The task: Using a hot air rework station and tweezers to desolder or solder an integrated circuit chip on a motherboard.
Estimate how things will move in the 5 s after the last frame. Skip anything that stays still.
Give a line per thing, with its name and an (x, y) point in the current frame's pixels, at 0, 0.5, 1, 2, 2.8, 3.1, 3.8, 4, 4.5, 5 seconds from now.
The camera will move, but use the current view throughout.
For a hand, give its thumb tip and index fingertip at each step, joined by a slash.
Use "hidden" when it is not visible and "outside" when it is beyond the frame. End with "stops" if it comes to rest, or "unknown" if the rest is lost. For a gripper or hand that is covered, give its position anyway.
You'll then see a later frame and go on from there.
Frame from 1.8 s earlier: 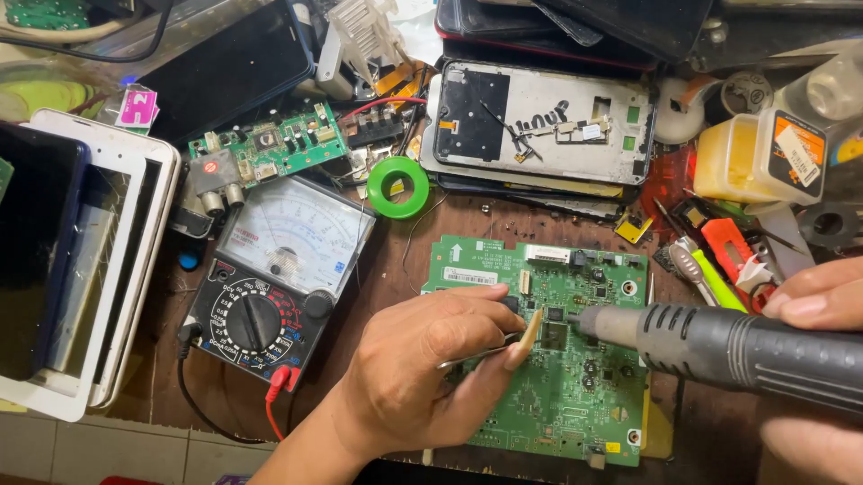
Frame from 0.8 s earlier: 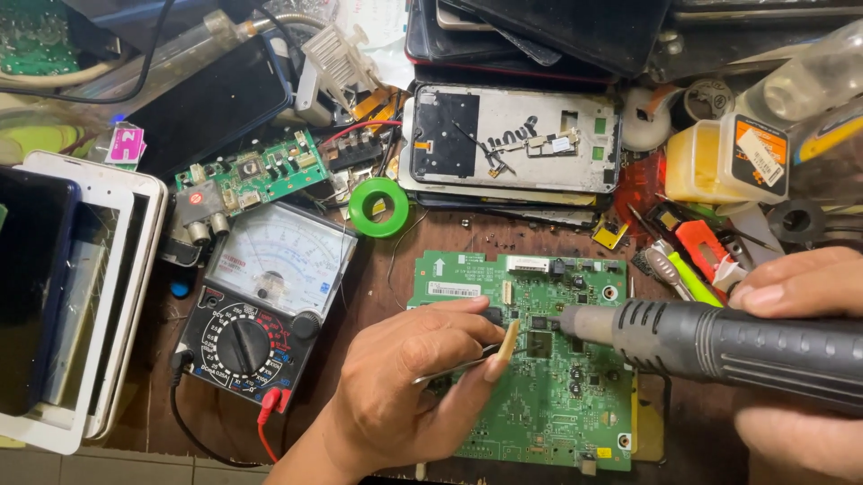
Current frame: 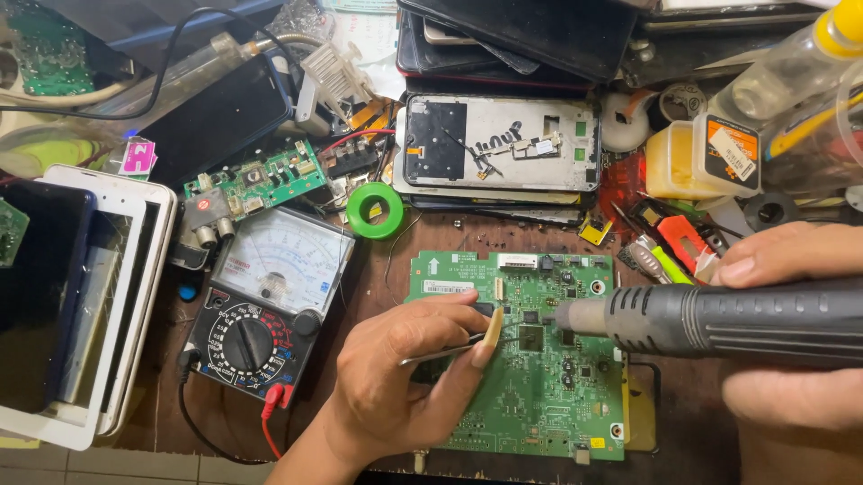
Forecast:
right hand: (711, 362)/(731, 334) outside/(735, 291) outside/(752, 302) (771, 310)/(728, 283) outside/(733, 285) outside/(728, 284) outside/(729, 285) outside/(731, 285) outside/(729, 290) outside/(727, 287)

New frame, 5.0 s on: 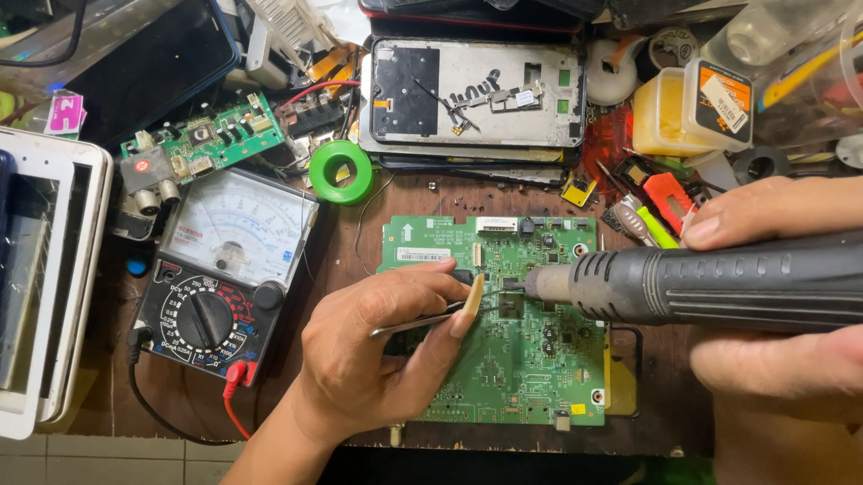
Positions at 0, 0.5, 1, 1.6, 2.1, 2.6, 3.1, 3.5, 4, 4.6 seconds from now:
black hot air rework gun: (684, 286) (685, 284) (683, 286) (686, 286) (687, 285) (689, 284) (688, 285) (689, 284) (719, 295) (768, 312)
left hand: (462, 317)/(443, 301) (464, 317)/(441, 306) (462, 318)/(443, 306) (461, 318)/(445, 302) (459, 318)/(443, 302) (461, 316)/(445, 300) (461, 319)/(445, 302) (460, 318)/(444, 302) (448, 306)/(420, 292) (453, 309)/(432, 296)

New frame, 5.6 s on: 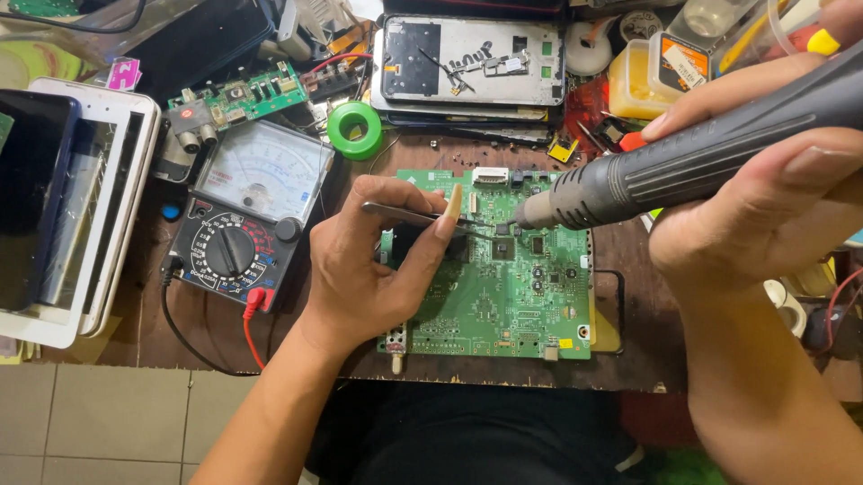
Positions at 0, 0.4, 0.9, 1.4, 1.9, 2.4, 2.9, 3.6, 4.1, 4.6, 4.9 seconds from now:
right hand: (817, 139)/(730, 140) (802, 141)/(721, 148) (784, 145)/(728, 143) (793, 148)/(729, 139) (799, 146)/(719, 148) (802, 142)/(732, 118) (804, 131)/(754, 128) (804, 127)/(715, 143) (800, 134)/(698, 150) (814, 130)/(678, 156) (811, 130)/(676, 155)

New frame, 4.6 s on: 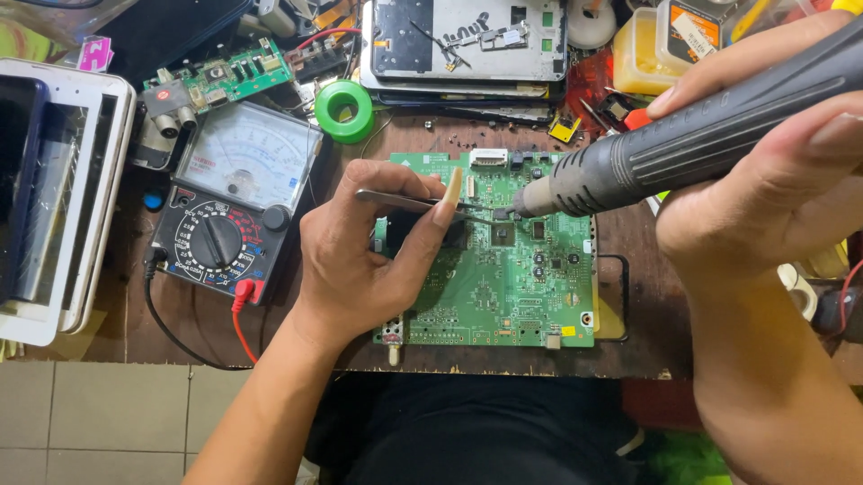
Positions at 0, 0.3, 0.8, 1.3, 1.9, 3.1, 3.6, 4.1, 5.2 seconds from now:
black hot air rework gun: (678, 145) (680, 146) (680, 146) (694, 143) (688, 146) (684, 148) (680, 149) (684, 150) (696, 142)
right hand: (856, 101)/(691, 136) (853, 101)/(689, 134) (836, 106)/(717, 127) (825, 109)/(761, 123) (843, 111)/(773, 112) (849, 108)/(729, 133) (833, 108)/(737, 132) (848, 104)/(735, 136) (823, 105)/(752, 113)

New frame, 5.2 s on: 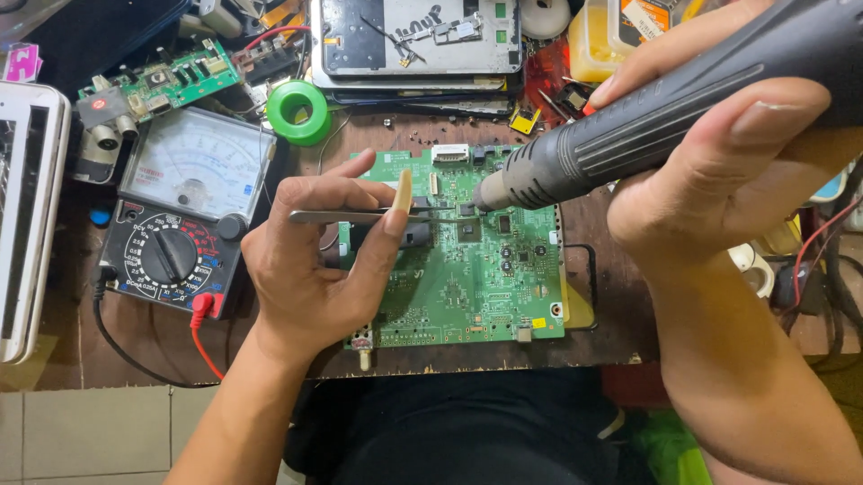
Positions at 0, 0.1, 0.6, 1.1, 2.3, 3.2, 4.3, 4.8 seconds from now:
black hot air rework gun: (638, 131) (639, 130) (624, 136) (625, 136) (622, 137) (622, 139) (628, 130) (629, 128)
right hand: (749, 89)/(692, 98) (755, 87)/(693, 98) (774, 91)/(648, 117) (768, 87)/(647, 113) (758, 88)/(666, 114) (753, 92)/(656, 124) (766, 83)/(654, 115) (761, 69)/(678, 105)

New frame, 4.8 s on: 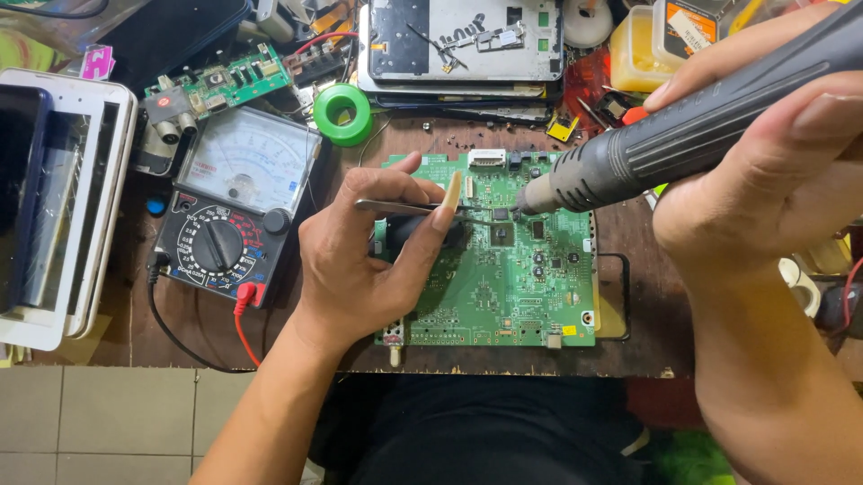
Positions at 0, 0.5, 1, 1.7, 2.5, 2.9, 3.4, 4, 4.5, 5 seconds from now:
right hand: (821, 83)/(727, 117) (817, 84)/(743, 129) (815, 87)/(738, 134) (806, 90)/(739, 111) (832, 90)/(737, 112) (824, 94)/(749, 114) (835, 98)/(729, 129) (830, 97)/(693, 131) (839, 96)/(693, 123) (826, 101)/(709, 138)

